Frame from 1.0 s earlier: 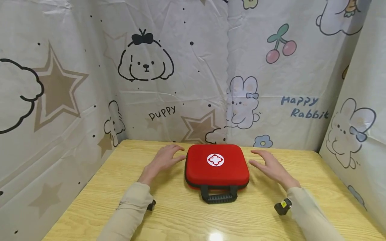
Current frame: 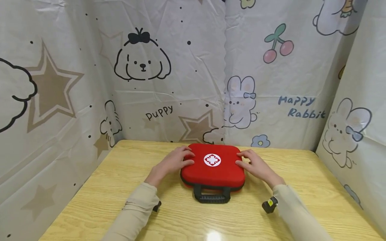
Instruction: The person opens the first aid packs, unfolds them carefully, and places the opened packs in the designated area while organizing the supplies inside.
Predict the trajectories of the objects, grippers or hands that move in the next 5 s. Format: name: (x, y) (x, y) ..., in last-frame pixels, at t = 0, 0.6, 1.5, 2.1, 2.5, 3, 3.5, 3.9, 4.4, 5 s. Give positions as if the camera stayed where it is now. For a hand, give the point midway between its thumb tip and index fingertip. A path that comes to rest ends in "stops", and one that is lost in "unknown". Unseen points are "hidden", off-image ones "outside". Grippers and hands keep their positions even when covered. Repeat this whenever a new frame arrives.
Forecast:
red first aid kit case: (213, 166) (210, 168) (208, 168) (205, 167) stops
left hand: (194, 159) (190, 154) (207, 164) (209, 159) stops
right hand: (234, 158) (234, 165) (230, 159) (226, 166) (226, 167) (234, 168) (234, 171) (235, 170) (236, 176) (229, 184)

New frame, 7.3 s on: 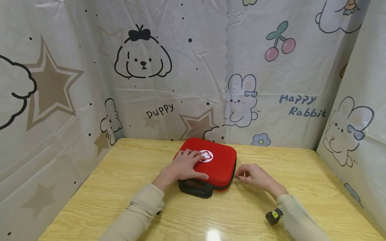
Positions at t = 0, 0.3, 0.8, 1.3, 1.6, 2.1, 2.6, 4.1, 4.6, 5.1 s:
left hand: (206, 166) (208, 165) (211, 164) (213, 164) (214, 163) (197, 167) (198, 173) (213, 171) (215, 170) (199, 169)
right hand: (235, 176) (236, 179) (234, 182) (230, 183) (229, 181) (235, 175) (237, 174) unknown

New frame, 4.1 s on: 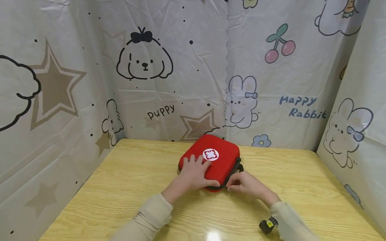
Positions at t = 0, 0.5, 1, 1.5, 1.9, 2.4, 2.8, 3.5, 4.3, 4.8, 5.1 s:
left hand: (214, 172) (216, 171) (200, 169) (199, 170) (200, 171) (201, 171) (203, 171) (209, 173) (202, 172) (206, 172) (210, 173)

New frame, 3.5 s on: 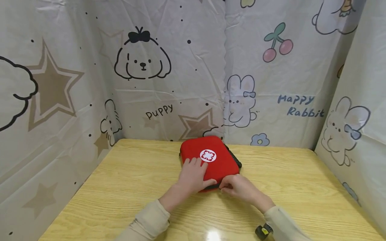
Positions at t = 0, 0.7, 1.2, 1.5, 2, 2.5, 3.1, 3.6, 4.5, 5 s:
left hand: (208, 173) (201, 171) (205, 171) (209, 172) (213, 169) (213, 169) (210, 171) (208, 172) (197, 169) (207, 173)
right hand: (220, 188) (231, 183) (226, 187) (226, 188) (221, 187) (219, 185) (226, 158) (224, 156) (224, 165) (229, 155)

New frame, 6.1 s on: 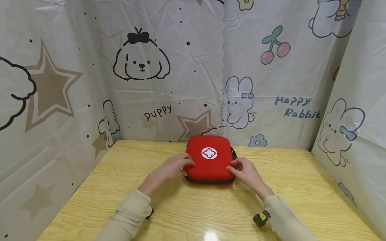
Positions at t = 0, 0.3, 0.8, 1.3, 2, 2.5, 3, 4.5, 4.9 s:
left hand: (190, 168) (192, 169) (212, 175) (222, 175) (222, 173) (222, 171) (222, 166) (185, 146) (171, 153)
right hand: (227, 166) (227, 166) (233, 172) (234, 177) (233, 177) (233, 178) (229, 176) (239, 172) (241, 171)

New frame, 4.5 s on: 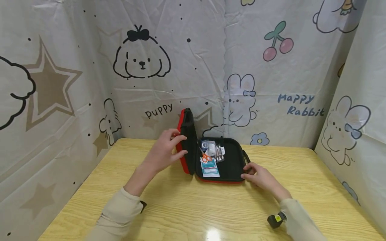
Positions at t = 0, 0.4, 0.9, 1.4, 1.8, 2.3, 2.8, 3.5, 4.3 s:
left hand: (186, 145) (172, 151) (162, 161) (159, 173) (158, 176) (172, 169) (192, 163) (206, 151) (209, 151)
right hand: (241, 171) (242, 170) (245, 171) (249, 171) stops

